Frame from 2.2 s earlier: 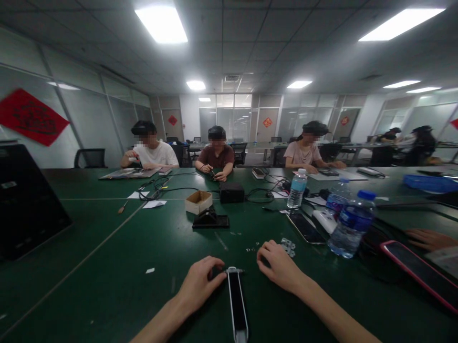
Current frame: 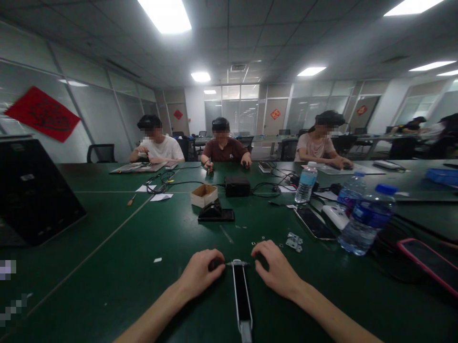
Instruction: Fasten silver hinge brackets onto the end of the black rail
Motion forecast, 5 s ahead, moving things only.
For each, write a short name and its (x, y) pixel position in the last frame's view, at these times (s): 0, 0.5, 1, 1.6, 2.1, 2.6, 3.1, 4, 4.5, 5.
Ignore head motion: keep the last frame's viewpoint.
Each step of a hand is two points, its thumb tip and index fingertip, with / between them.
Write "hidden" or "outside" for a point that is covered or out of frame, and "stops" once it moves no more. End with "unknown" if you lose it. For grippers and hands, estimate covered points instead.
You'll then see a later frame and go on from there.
left hand: (222, 266)/(223, 264) (227, 268)/(228, 266) (228, 269)/(231, 265) (228, 268)/(229, 266) (228, 267)/(230, 265) (229, 267)/(231, 264) (229, 268)/(231, 262) (222, 258)/(226, 255) (240, 280)/(240, 278) (230, 270)/(237, 271)
right hand: (259, 261)/(253, 259) (253, 266)/(249, 265) (253, 265)/(248, 266) (253, 266)/(249, 266) (274, 242)/(270, 240) (280, 243)/(273, 242) (277, 246)/(277, 247) (274, 247)/(268, 244) (244, 277)/(242, 278) (247, 276)/(242, 274)

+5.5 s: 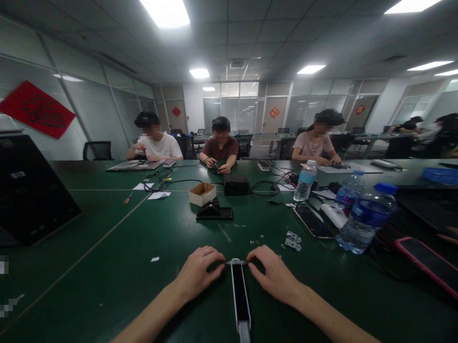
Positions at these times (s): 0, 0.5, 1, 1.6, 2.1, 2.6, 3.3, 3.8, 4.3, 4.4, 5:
right hand: (251, 264)/(247, 264) (249, 264)/(246, 266) (249, 263)/(247, 266) (267, 239)/(264, 240) (254, 245)/(255, 245) (252, 248)/(255, 252) (262, 261)/(263, 267) (264, 259)/(264, 264) (264, 267)/(268, 274) (264, 267)/(267, 273) (257, 264)/(253, 263)

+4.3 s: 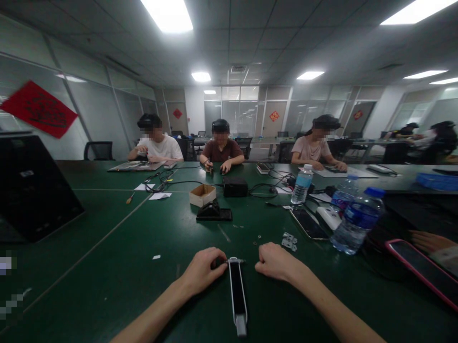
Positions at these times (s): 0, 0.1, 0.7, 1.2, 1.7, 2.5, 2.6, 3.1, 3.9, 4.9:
right hand: (261, 265)/(265, 272) (262, 265)/(264, 271) (255, 262)/(251, 261) (252, 263)/(246, 262) (237, 270)/(232, 274) (249, 264)/(244, 263) stops

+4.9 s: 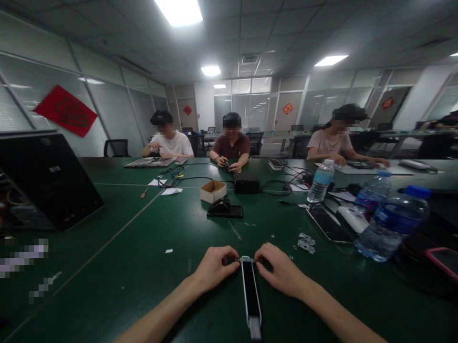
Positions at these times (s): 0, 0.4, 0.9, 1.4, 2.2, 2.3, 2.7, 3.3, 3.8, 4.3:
silver hinge bracket: (306, 247) (306, 247) (307, 246) (309, 245) (239, 271) (233, 263) (230, 266) (234, 265) (231, 264) hidden
silver hinge bracket: (306, 238) (306, 238) (306, 238) (306, 238) (306, 238) (306, 238) (306, 238) (306, 238) (305, 234) (274, 243)
left hand: (239, 264)/(240, 261) (239, 263)/(241, 261) (237, 266)/(241, 255) (234, 265)/(238, 252) (239, 258)/(238, 260) (234, 252)/(233, 255) (232, 255)/(233, 258) (233, 253)/(236, 257) (230, 261)/(233, 261) (232, 262)/(234, 262)
right hand: (260, 263)/(256, 265) (258, 263)/(255, 264) (281, 240)/(278, 237) (307, 239)/(305, 238) (246, 266)/(241, 265) (251, 262)/(246, 262) (261, 265)/(258, 264) (259, 265)/(257, 265) (304, 237)/(304, 236) (277, 247)/(274, 248)

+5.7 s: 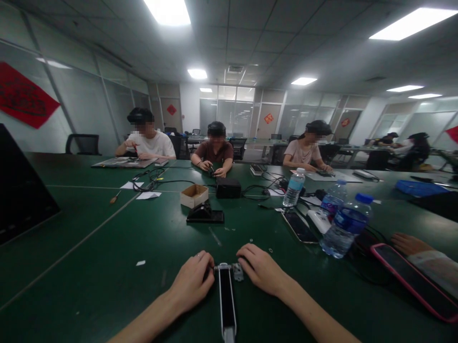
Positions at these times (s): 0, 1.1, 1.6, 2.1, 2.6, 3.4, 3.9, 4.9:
left hand: (211, 270)/(213, 271) (211, 270)/(214, 270) (212, 269)/(215, 271) (211, 269)/(214, 271) (211, 270)/(214, 271) (211, 270)/(214, 271) (211, 268)/(214, 265) (218, 281)/(223, 280)
right hand: (242, 259)/(236, 256) (246, 258)/(243, 257) (252, 250)/(250, 245) (244, 263)/(243, 266) (240, 268)/(236, 269) (248, 260)/(243, 253) (272, 250)/(267, 250) (232, 278)/(227, 281)

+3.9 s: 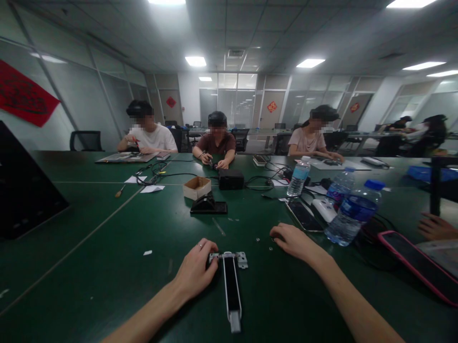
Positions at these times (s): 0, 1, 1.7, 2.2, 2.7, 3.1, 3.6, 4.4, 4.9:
left hand: (215, 257)/(218, 254) (222, 269)/(227, 268) (214, 256)/(212, 261) (216, 256)/(215, 262) (216, 256)/(217, 258) (215, 258)/(218, 260) (214, 259)/(218, 259) (217, 257)/(221, 255) (217, 258)/(221, 253)
right hand: (275, 239)/(271, 239) (235, 266)/(231, 269) (242, 253)/(238, 255) (243, 257)/(239, 258) (242, 256)/(238, 258) (243, 257)/(238, 259) (243, 256)/(238, 258) (242, 257)/(237, 259) (261, 240)/(257, 237)

